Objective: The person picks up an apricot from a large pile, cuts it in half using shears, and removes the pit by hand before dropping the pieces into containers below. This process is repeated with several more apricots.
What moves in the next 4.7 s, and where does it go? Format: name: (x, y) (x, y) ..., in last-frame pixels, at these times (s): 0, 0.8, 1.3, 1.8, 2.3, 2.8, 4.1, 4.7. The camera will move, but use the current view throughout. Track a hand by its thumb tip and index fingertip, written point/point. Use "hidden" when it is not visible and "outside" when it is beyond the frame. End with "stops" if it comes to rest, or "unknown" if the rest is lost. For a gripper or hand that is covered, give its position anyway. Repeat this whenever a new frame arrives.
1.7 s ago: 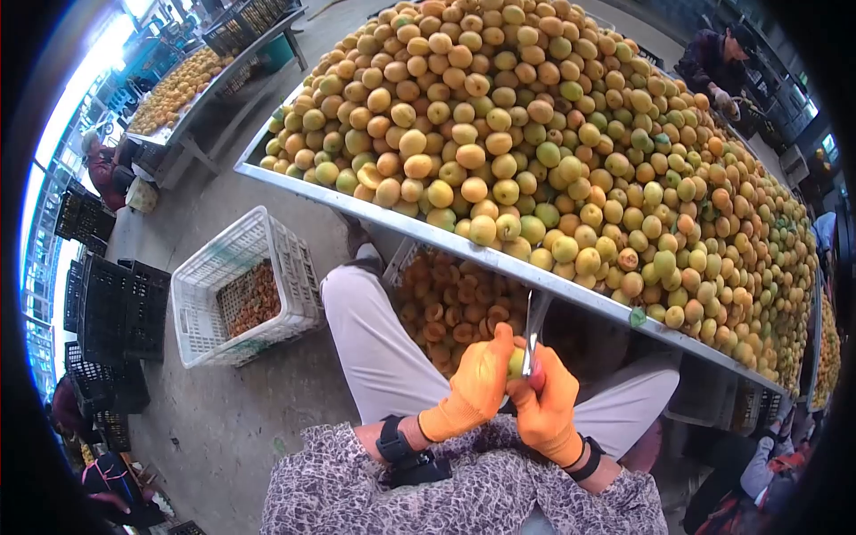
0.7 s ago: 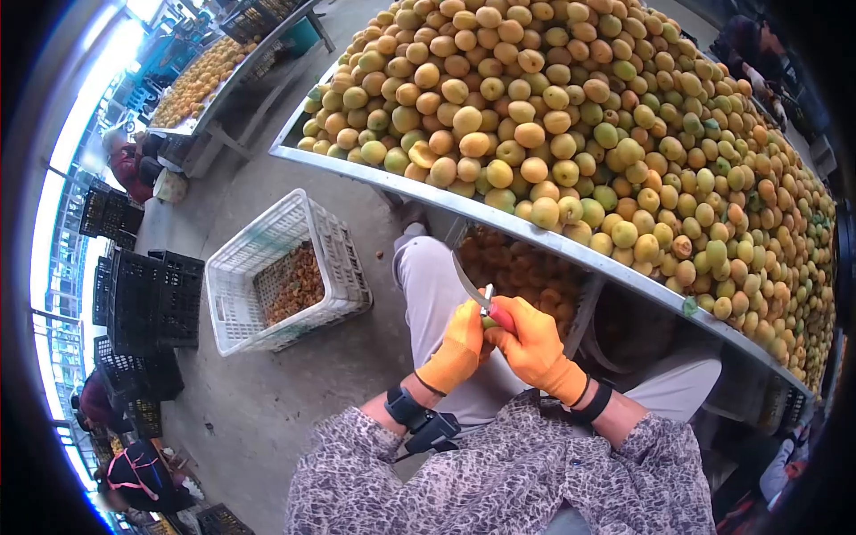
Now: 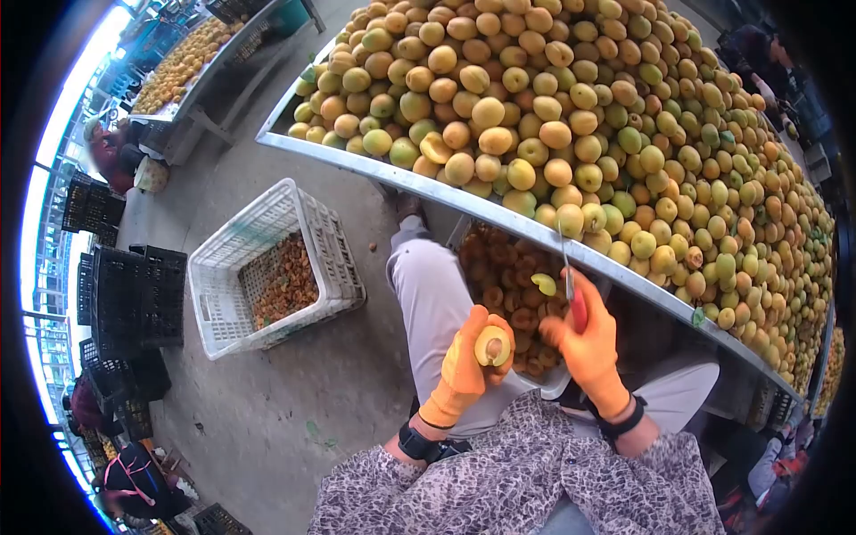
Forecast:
red-handled curved knife: (571, 288) (576, 378) (625, 363) (781, 394) (782, 399) (749, 387) (692, 408) (673, 419)
yellow-green apricot: (492, 346) (566, 388) (584, 379) (643, 390) (660, 413) hidden (610, 416) (587, 434)
left hand: (476, 311)/(507, 344) (558, 344)/(587, 365) (577, 334)/(596, 371) (653, 343)/(660, 384) (669, 364)/(671, 401) (641, 362)/(641, 405) (621, 382)/(618, 410) (610, 403)/(608, 426)
right hand: (539, 328)/(560, 280) (570, 401)/(582, 362) (614, 389)/(615, 362) (771, 418)/(729, 418) (772, 416)/(731, 411) (741, 409)/(696, 416) (663, 399)/(643, 409) (631, 429)/(617, 429)

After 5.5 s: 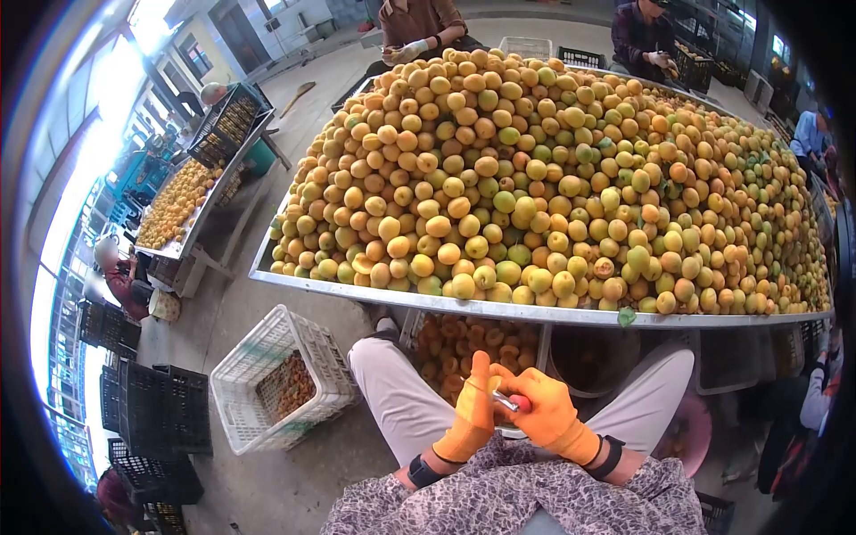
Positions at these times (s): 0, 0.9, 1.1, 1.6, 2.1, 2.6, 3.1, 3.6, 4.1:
red-handled curved knife: (508, 401) (613, 364) (632, 351) (610, 365) (612, 351) (662, 358) (697, 383) hidden hidden
pale orange apricot: hidden hidden hidden hidden hidden hidden (512, 149) (604, 136) (528, 34)
left hand: (475, 353)/(509, 383) (444, 321)/(456, 324) (454, 313)/(443, 299) (482, 296)/(470, 266) (502, 163)/(494, 144) (500, 136)/(493, 119) (522, 140)/(514, 135) (602, 109)/(612, 107) outside/(547, 1)
right hand: (506, 405)/(502, 386) (600, 363)/(611, 350) (616, 353)/(624, 343) (599, 375)/(603, 366) (602, 364)/(606, 356) (648, 366)/(649, 356) (677, 389)/(679, 375) unknown

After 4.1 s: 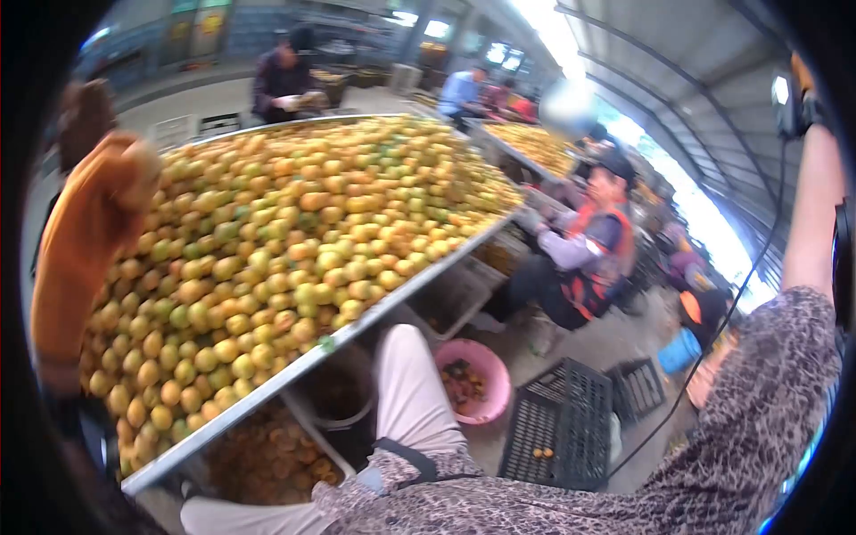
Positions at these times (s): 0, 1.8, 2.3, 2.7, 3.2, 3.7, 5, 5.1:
red-handled curved knife: hidden hidden (304, 450) (276, 390) (297, 455) (307, 446) (301, 431) (301, 430)
pale orange apricot: (139, 174) (188, 225) (176, 337) (185, 424) (250, 457) (268, 439) (246, 438) (246, 437)
left hand: (130, 144)/(154, 129) (156, 212)/(179, 191) unknown

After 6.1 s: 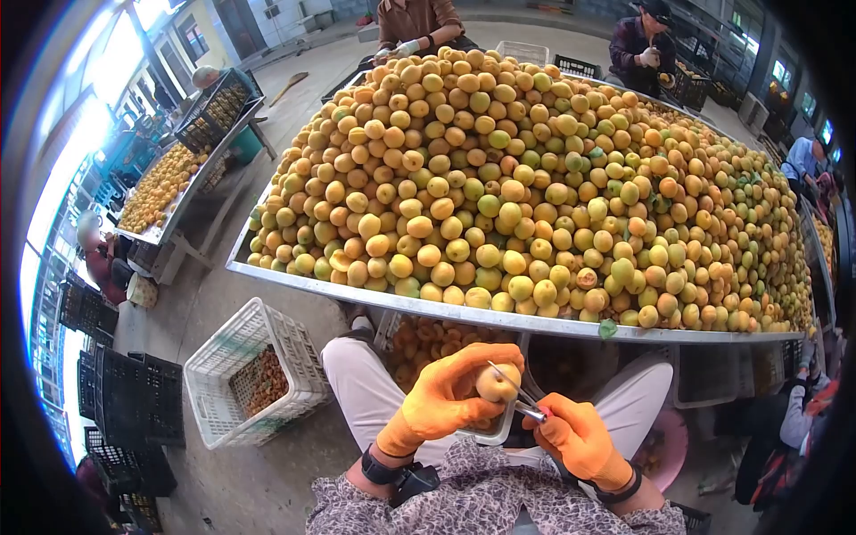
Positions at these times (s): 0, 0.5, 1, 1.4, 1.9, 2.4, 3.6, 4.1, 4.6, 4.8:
red-handled curved knife: (528, 407) (543, 413) (544, 407) (530, 397) (522, 377) (517, 384) (545, 438) (553, 437) (554, 438) (553, 430)
pale orange apricot: (498, 383) (509, 396) (512, 401) (503, 396) (494, 368) (468, 348) (528, 418) (536, 421) (537, 416) (531, 412)
left hand: (500, 410)/(510, 348) (509, 430)/(517, 361) (519, 436)/(526, 375) (516, 418)/(512, 369) (491, 379)/(506, 352) (442, 344)/(485, 324) (527, 456)/(555, 390) (527, 462)/(554, 387) (532, 456)/(557, 382) (527, 445)/(546, 373)
right hand: (540, 419)/(533, 427) (558, 427)/(542, 435) (559, 419)/(542, 436) (534, 408)/(533, 418) (527, 387)/(521, 399) (528, 395)/(523, 415) (532, 437)/(510, 407) (539, 437)/(515, 410) (544, 433)/(528, 418) (542, 431)/(534, 418)

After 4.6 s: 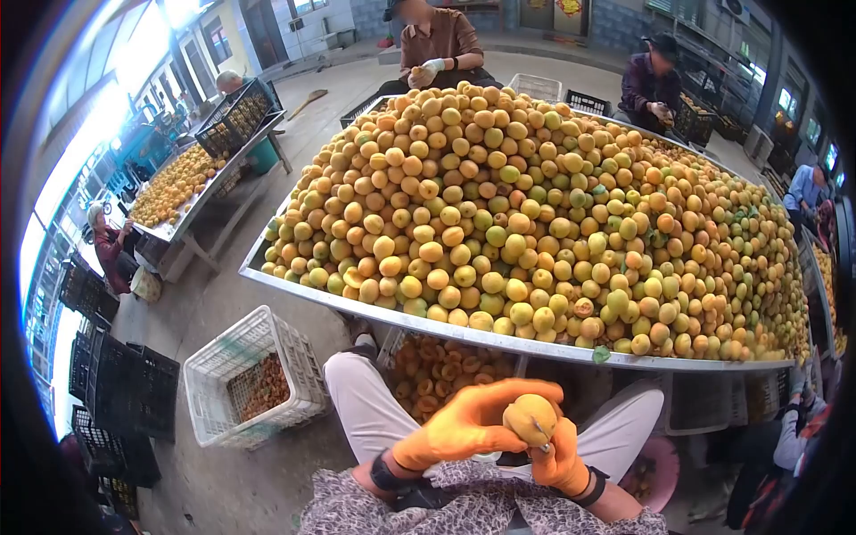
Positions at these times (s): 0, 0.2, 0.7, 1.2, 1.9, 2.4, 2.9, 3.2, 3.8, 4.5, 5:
red-handled curved knife: (546, 444) (545, 438) (539, 391) (517, 382) (556, 356) (545, 372) (535, 385) (520, 391) (585, 373) (662, 344) (661, 319)
pale orange apricot: (531, 419) (525, 414) (510, 394) (506, 397) (531, 390) (518, 405) (520, 410) (520, 410) (557, 374) hidden hidden
left hand: (526, 453)/(550, 391) (522, 441)/(540, 382) (505, 395)/(526, 376) (500, 390)/(507, 363) (429, 366)/(450, 363) (490, 401)/(503, 383) (510, 404)/(513, 394) (514, 406)/(522, 392) (420, 362)/(430, 357) (542, 351)/(549, 342) (489, 231)/(491, 216)
right hand: (537, 438)/(523, 426) (535, 437)/(528, 428) (520, 422)/(530, 377) (492, 420)/(502, 382) (540, 406)/(519, 368) (509, 424)/(506, 391) (507, 429)/(506, 400) (514, 429)/(522, 402) (527, 403)/(548, 349) (633, 345)/(632, 332) (629, 331)/(619, 322)

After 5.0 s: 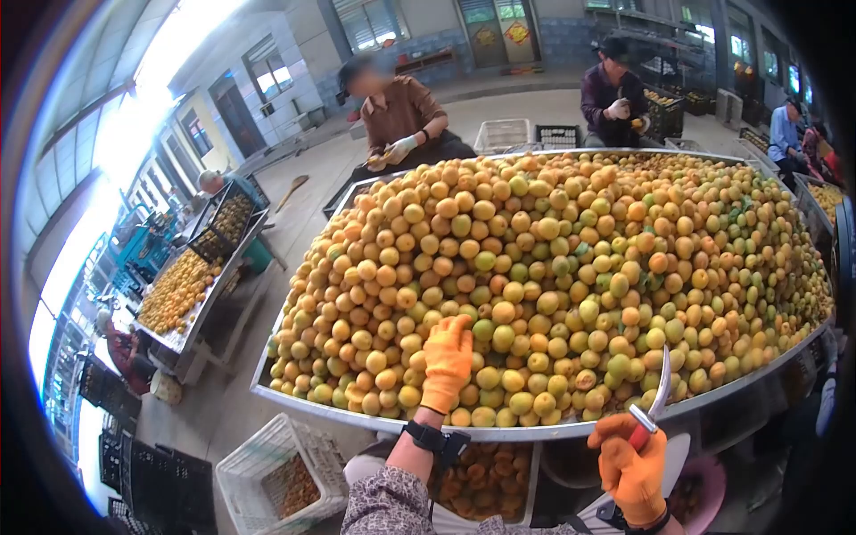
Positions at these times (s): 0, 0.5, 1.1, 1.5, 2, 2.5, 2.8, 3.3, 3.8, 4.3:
red-handled curved knife: (646, 419) (633, 435) (670, 486) (524, 495) (507, 514) (513, 509) (520, 507) (611, 474) (559, 503) (554, 515)
yellow apricot: hidden (513, 306) (490, 349) (471, 478) (470, 500) (488, 502) (493, 504) (499, 454) (538, 487) (531, 509)
left hand: (471, 334)/(469, 319) (515, 317)/(510, 298) (470, 348)/(488, 332) (448, 477)/(487, 445) (451, 508)/(488, 469) (476, 509)/(507, 477) (483, 508)/(507, 481) (506, 468)/(509, 430) (522, 502)/(552, 460) outside/(547, 487)
right hand: (610, 440)/(601, 429) (602, 462)/(591, 449) (630, 512)/(628, 475) (528, 511)/(518, 511) (512, 524)/(503, 531) (514, 520)/(513, 519) (513, 515)/(515, 514) (605, 491)/(600, 497) (562, 514)/(561, 524) (546, 525)/(550, 525)

